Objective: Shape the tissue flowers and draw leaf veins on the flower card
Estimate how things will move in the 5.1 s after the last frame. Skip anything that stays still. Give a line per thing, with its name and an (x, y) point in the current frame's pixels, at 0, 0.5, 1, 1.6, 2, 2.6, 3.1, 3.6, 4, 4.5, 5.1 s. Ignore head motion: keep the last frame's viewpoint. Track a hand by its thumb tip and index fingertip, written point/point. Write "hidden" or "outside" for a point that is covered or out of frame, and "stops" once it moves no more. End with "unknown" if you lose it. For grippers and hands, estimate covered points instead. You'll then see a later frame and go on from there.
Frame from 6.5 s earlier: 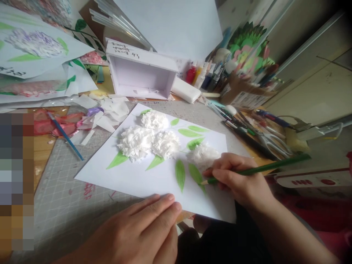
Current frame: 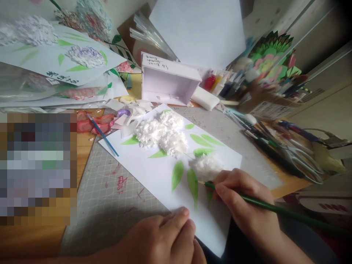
green colored pencil: (267, 207) (270, 213) (271, 224) (269, 230) (267, 222) (254, 210) (260, 209) (264, 209) (263, 210) (263, 210) (261, 209)
left hand: (187, 233)/(195, 244) (186, 237)/(194, 243) (190, 240)/(194, 238) (187, 240)/(195, 242) (188, 237)/(195, 240) unknown
right hand: (217, 185)/(224, 199) (227, 197)/(237, 217) (225, 201)/(236, 219) (222, 207)/(234, 228) (221, 202)/(233, 221) (211, 193)/(215, 201) (216, 194)/(227, 210) (218, 197)/(232, 217) (218, 199)/(234, 218) (218, 199)/(233, 218) (215, 197)/(230, 216)

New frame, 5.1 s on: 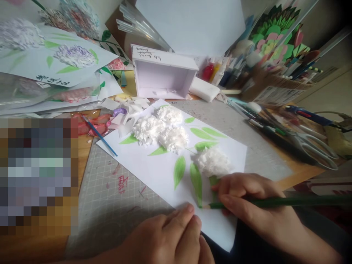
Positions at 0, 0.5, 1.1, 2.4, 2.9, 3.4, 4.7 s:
green colored pencil: (271, 202) (265, 198) (270, 201) (275, 189) (266, 201) (271, 198) (274, 202)
left hand: (191, 228)/(200, 237) (204, 253)/(199, 236) (203, 245)/(198, 231) (196, 253)/(206, 246) (186, 241)/(203, 244) (183, 238)/(201, 244) (189, 231)/(201, 241)
right hand: (220, 192)/(237, 211) (218, 184)/(225, 198) (220, 187)/(236, 206) (225, 183)/(238, 200) (212, 181)/(218, 189) (211, 178)/(217, 191) (216, 174)/(222, 188)

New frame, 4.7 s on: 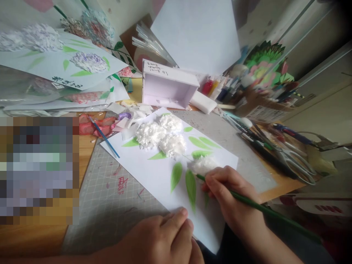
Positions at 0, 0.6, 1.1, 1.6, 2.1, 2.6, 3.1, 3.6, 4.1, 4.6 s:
green colored pencil: (256, 206) (266, 204) (260, 216) (259, 214) (262, 216) (266, 205) (266, 207) (270, 210) (266, 206) (268, 207)
left hand: (182, 232)/(192, 242) (190, 247)/(196, 242) (192, 256)/(195, 244) outside/(188, 243) outside/(190, 245) (194, 251)/(198, 242) (199, 259)/(192, 237) (193, 257)/(195, 247) (191, 252)/(194, 244) outside/(195, 240)
right hand: (209, 180)/(214, 192) (214, 185)/(223, 203) (214, 199)/(225, 219) (211, 198)/(222, 216) (215, 207)/(231, 228) (215, 194)/(231, 215) (217, 195)/(232, 218) (218, 188)/(230, 210) stops

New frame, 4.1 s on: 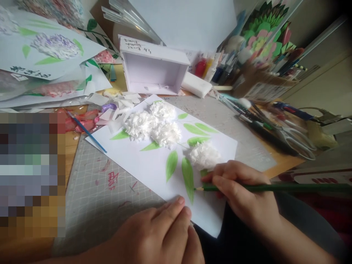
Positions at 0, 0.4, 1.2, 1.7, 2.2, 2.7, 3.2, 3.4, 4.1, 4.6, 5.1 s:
green colored pencil: (267, 188) (269, 188) (262, 194) (263, 183) (266, 183) (269, 179) (266, 189) (266, 197) (265, 206) (262, 206) (263, 197)
left hand: (188, 240)/(192, 230) (203, 256)/(193, 227) (184, 231)/(193, 230) (197, 244)/(189, 220) (184, 230)/(192, 230) (182, 236)/(192, 232) (187, 241)/(193, 232) (187, 239)/(191, 228) (188, 239)/(193, 231) (189, 244)/(193, 235) (189, 242)/(192, 230)
right hand: (216, 176)/(227, 197) (216, 174)/(228, 195) (207, 164)/(208, 174) (213, 164)/(218, 178) (215, 168)/(227, 186) (215, 168)/(227, 185) (219, 170)/(227, 189) (216, 177)/(225, 199) (215, 186)/(224, 211) (216, 193)/(232, 219) (219, 181)/(228, 202)

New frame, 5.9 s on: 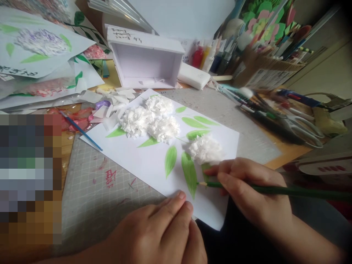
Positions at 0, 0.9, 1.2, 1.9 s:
green colored pencil: (269, 190) (264, 182) (264, 183) (272, 189)
left hand: (202, 254)/(189, 225) (188, 236)/(194, 227) (192, 243)/(194, 227) (195, 250)/(194, 227)
right hand: (221, 173)/(231, 195) (219, 161)/(222, 178) (210, 157)/(212, 169) (227, 174)/(246, 196)

